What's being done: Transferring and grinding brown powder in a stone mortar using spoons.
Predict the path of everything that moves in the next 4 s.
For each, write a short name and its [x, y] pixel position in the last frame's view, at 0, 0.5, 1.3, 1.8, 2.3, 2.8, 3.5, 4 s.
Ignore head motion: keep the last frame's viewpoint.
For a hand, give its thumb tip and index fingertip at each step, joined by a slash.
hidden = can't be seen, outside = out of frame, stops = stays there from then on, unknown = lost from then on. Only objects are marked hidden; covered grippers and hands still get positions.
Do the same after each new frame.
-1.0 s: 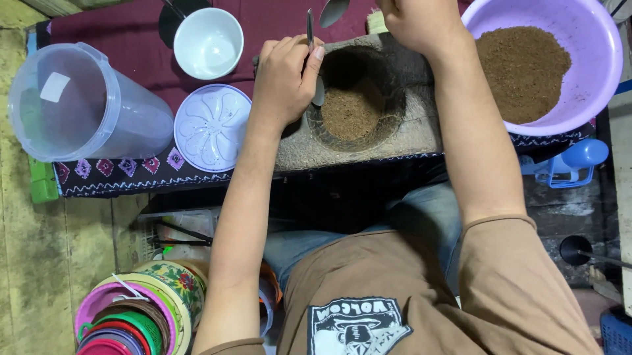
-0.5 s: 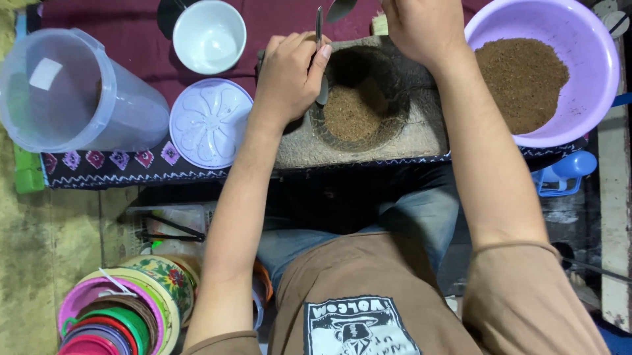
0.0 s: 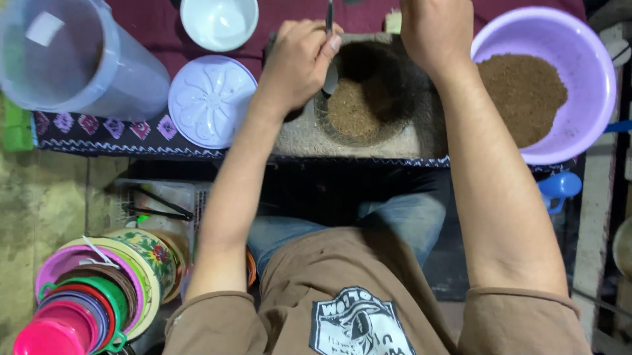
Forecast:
stone mortar: [359, 97] [365, 100] [355, 113] [357, 108] [361, 110] [359, 112] [360, 114] [358, 100]
small metal spoon: [330, 51] [330, 51] [329, 69] [330, 69] [333, 72] [329, 72] [331, 78] [354, 113]
large metal spoon: hidden outside [383, 14] [385, 1] [386, 5] [386, 8] [385, 19] [383, 4]
left hand: [338, 41]/[340, 49] [338, 41]/[342, 48] [334, 59]/[339, 58] [337, 59]/[340, 58] [339, 63]/[337, 68] [337, 63]/[339, 64] [339, 71]/[339, 67] [332, 122]/[361, 116]
right hand: outside/[419, 7] outside/[414, 2] [421, 23]/[425, 32] [419, 22]/[427, 32] [420, 24]/[428, 32] [421, 25]/[428, 34] [422, 37]/[428, 41] [417, 19]/[424, 28]

